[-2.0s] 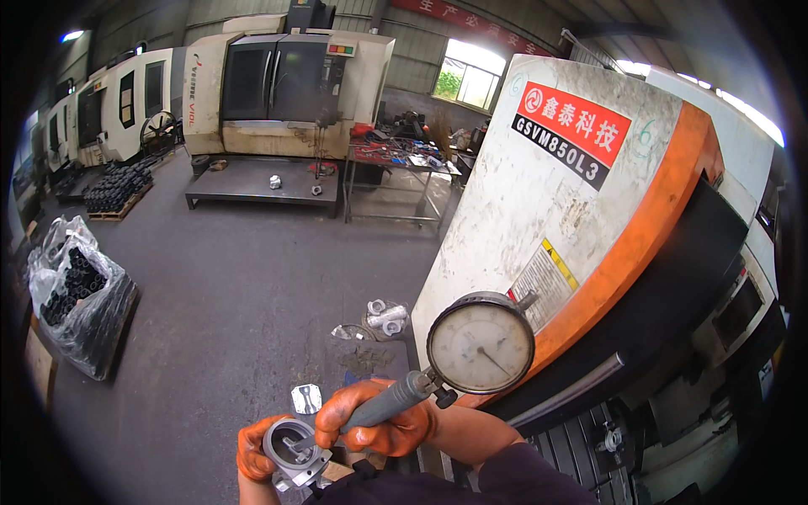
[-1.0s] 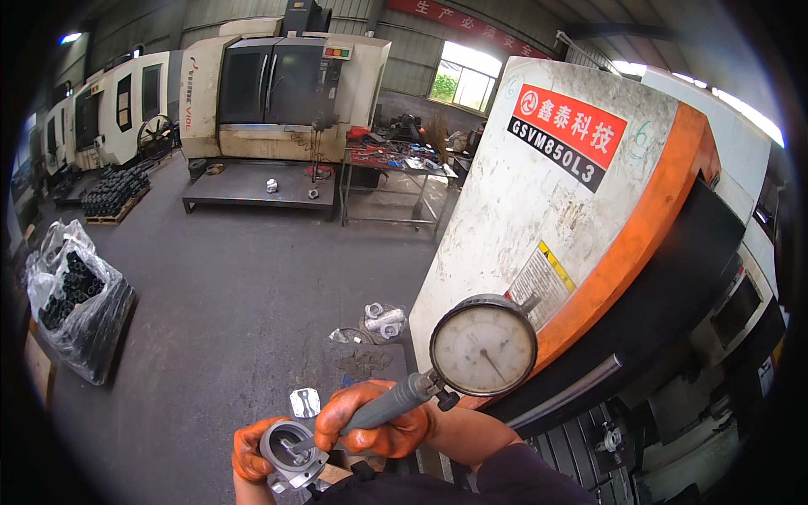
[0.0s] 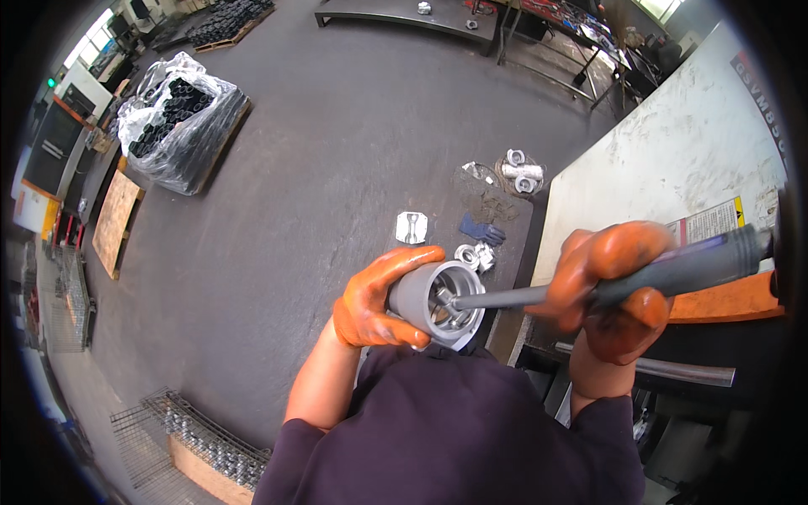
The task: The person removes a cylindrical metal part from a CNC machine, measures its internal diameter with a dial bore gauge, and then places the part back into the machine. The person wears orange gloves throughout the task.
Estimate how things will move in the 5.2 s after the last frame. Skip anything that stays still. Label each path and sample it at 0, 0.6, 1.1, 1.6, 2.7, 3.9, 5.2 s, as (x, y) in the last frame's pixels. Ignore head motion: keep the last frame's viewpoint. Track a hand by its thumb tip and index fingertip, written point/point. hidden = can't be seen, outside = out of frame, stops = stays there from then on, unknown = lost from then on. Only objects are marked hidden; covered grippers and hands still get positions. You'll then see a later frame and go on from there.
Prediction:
dial bore gauge: (656, 278) (659, 277) (561, 348) (552, 403) (608, 324) (601, 303) (602, 303)
cylindrical aluminum housing: (439, 303) (437, 273) (435, 287) (428, 285) (450, 275) (433, 266) (432, 268)
left hand: (433, 354)/(435, 253) (443, 305)/(428, 239) (444, 308)/(420, 243) (442, 301)/(408, 252) (456, 306)/(437, 234) (437, 300)/(417, 231) (439, 302)/(414, 231)
right hand: (666, 309)/(605, 233) (683, 304)/(680, 247) (626, 434)/(626, 357) (551, 472)/(550, 412) (574, 327)/(547, 283) (549, 307)/(527, 280) (549, 311)/(528, 280)

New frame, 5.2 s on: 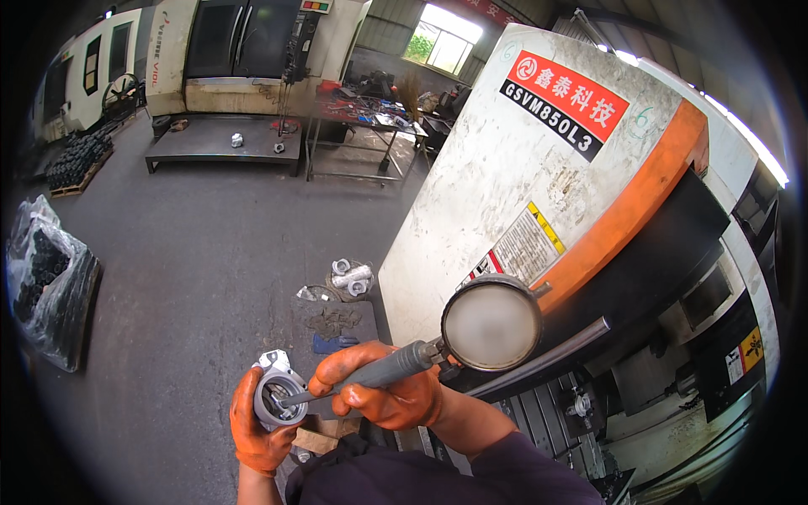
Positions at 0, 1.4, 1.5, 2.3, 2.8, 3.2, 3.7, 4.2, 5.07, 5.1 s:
dial bore gauge: (391, 367) (399, 384) (396, 399) (408, 433) (380, 404) (390, 372) (402, 342) (395, 345) stops
cylindrical aluminum housing: (280, 395) (299, 442) (297, 447) (288, 449) (298, 440) (301, 432) (300, 421) (296, 424) stops
left hand: (301, 418)/(254, 373) (302, 476)/(298, 397) (285, 481)/(301, 404) (286, 490)/(288, 404) (293, 477)/(306, 396) (290, 466)/(306, 394) (288, 454)/(300, 384) (285, 456)/(296, 388) stops
right hand: (351, 392)/(327, 379) (433, 373)/(382, 359) (442, 404)/(389, 383) (460, 467)/(418, 442) (402, 433)/(374, 404) (374, 401)/(352, 372) (369, 376)/(341, 364) (366, 379)/(337, 367) stops

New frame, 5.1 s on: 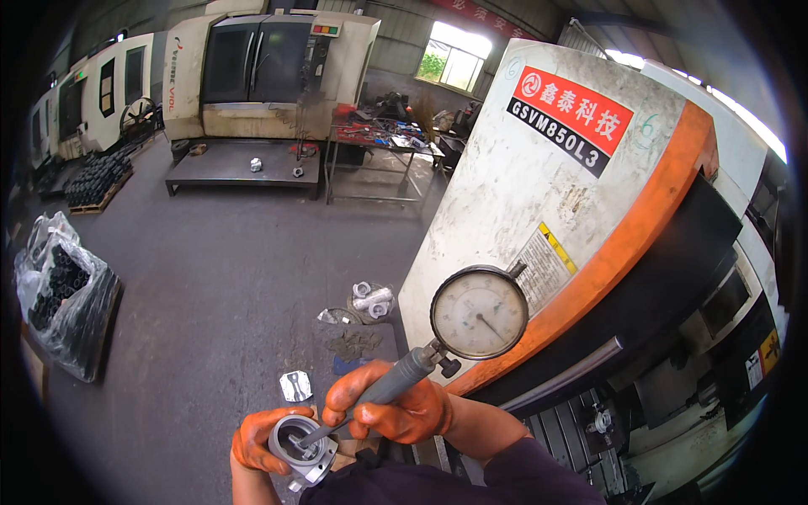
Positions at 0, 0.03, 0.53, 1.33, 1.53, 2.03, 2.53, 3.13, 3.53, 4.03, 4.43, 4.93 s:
dial bore gauge: (398, 379) (398, 379) (398, 378) (387, 329) (437, 350) (396, 422) (388, 414) (383, 402) (386, 388) (391, 393) (401, 390) (390, 381)
cylindrical aluminum housing: (302, 447) (302, 447) (301, 448) (315, 459) (274, 423) (261, 408) (265, 413) (260, 406) (262, 406) stops
left hand: (289, 475)/(303, 410) (288, 475)/(303, 410) (288, 478)/(303, 412) (306, 484)/(324, 423) (253, 442)/(278, 390) (209, 403)/(242, 370) (212, 406)/(248, 373) (208, 403)/(244, 373) (217, 404)/(242, 373) (220, 404)/(235, 377) (220, 407)/(243, 378) (219, 399)/(240, 377)
right hand: (366, 410)/(337, 398) (366, 410)/(337, 398) (366, 409)/(337, 397) (386, 329)/(358, 342) (466, 329)/(426, 335) (399, 444)/(368, 410) (377, 437)/(345, 408) (365, 419)/(337, 398) (361, 408)/(336, 389) (357, 418)/(334, 395) (367, 412)/(336, 388) (354, 399)/(333, 391)

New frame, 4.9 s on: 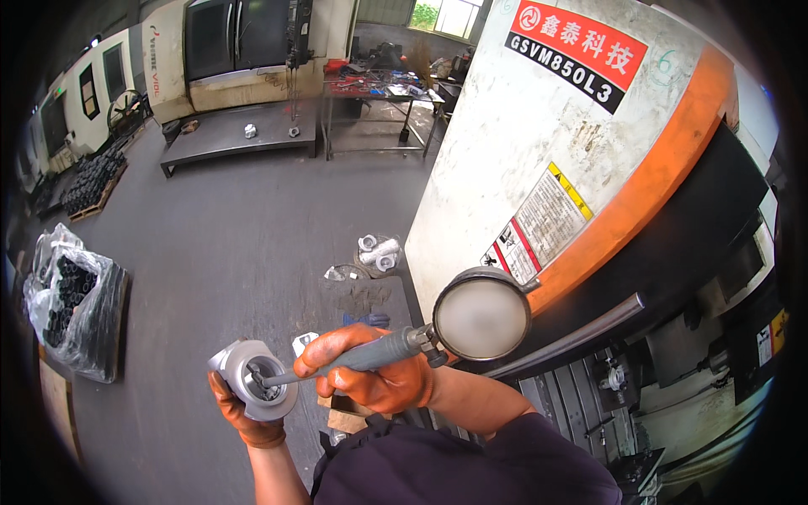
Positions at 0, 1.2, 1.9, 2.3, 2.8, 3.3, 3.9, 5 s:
dial bore gauge: (376, 352) (375, 349) (378, 345) (385, 343) (392, 332) (377, 392) (380, 389) (380, 380)
cylindrical aluminum housing: (259, 377) (253, 378) (253, 375) (254, 374) (233, 381) (197, 399) (191, 406) (183, 399)
left hand: (212, 381)/(231, 355) (207, 378)/(226, 349) (206, 375)/(227, 346) (209, 372)/(230, 343) (199, 401)/(205, 345) (184, 441)/(150, 367) (180, 451)/(142, 369) (161, 432)/(129, 363)
right hand: (337, 375)/(314, 367) (337, 371)/(311, 360) (338, 368)/(313, 358) (337, 369)/(313, 350) (422, 332)/(378, 299) (381, 401)/(338, 358) (359, 395)/(329, 371) (342, 392)/(323, 369)

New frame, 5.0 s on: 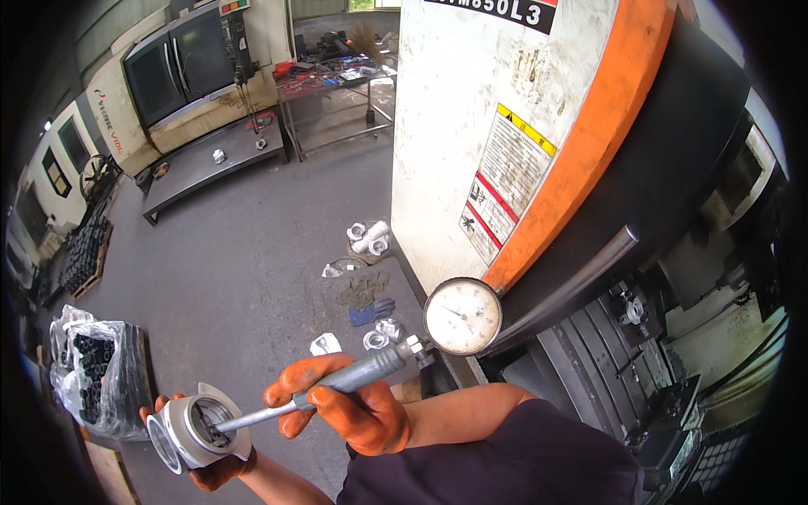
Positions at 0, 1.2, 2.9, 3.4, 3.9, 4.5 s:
dial bore gauge: (353, 376) (351, 381) outside hidden hidden hidden
cylindrical aluminum housing: (198, 431) (198, 436) (228, 427) (263, 449) (281, 403) (439, 389)
left hand: (184, 465)/(146, 410) (183, 470)/(142, 402) (223, 451)/(197, 405) (320, 470)/(202, 420) (321, 438)/(220, 366) (420, 349)/(462, 362)

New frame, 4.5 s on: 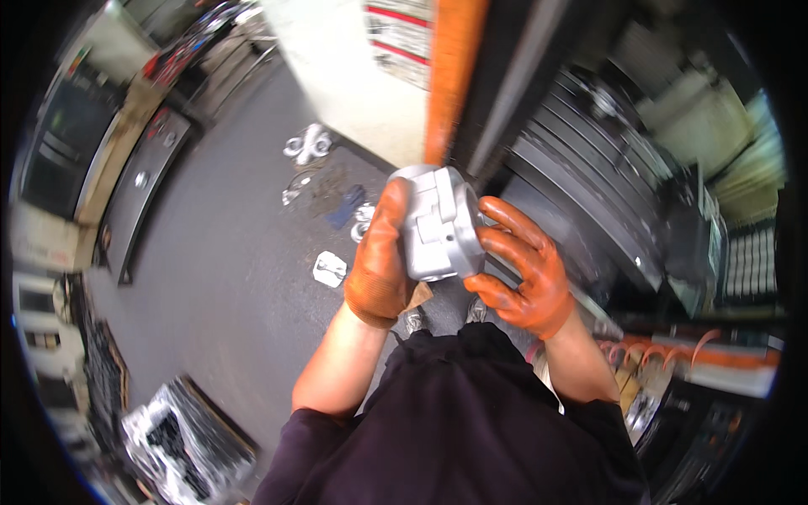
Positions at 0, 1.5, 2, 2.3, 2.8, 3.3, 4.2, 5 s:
cylindrical aluminum housing: (437, 223) (654, 402) (622, 317) (566, 365) (560, 357) (547, 354) hidden hidden
left hand: (388, 186)/(446, 183) (643, 393)/(658, 337) (606, 312)/(607, 283) (542, 335)/(535, 323) (441, 330)/(432, 321) (373, 334)/(371, 331) (576, 93)/(563, 99) (576, 81)/(566, 91)
right hand: (472, 276)/(480, 238) (617, 452)/(660, 439) (615, 365)/(628, 343) (568, 374)/(559, 374) (564, 365)/(553, 358) (549, 364)/(544, 352) (610, 218)/(607, 221) (618, 123)/(611, 130)

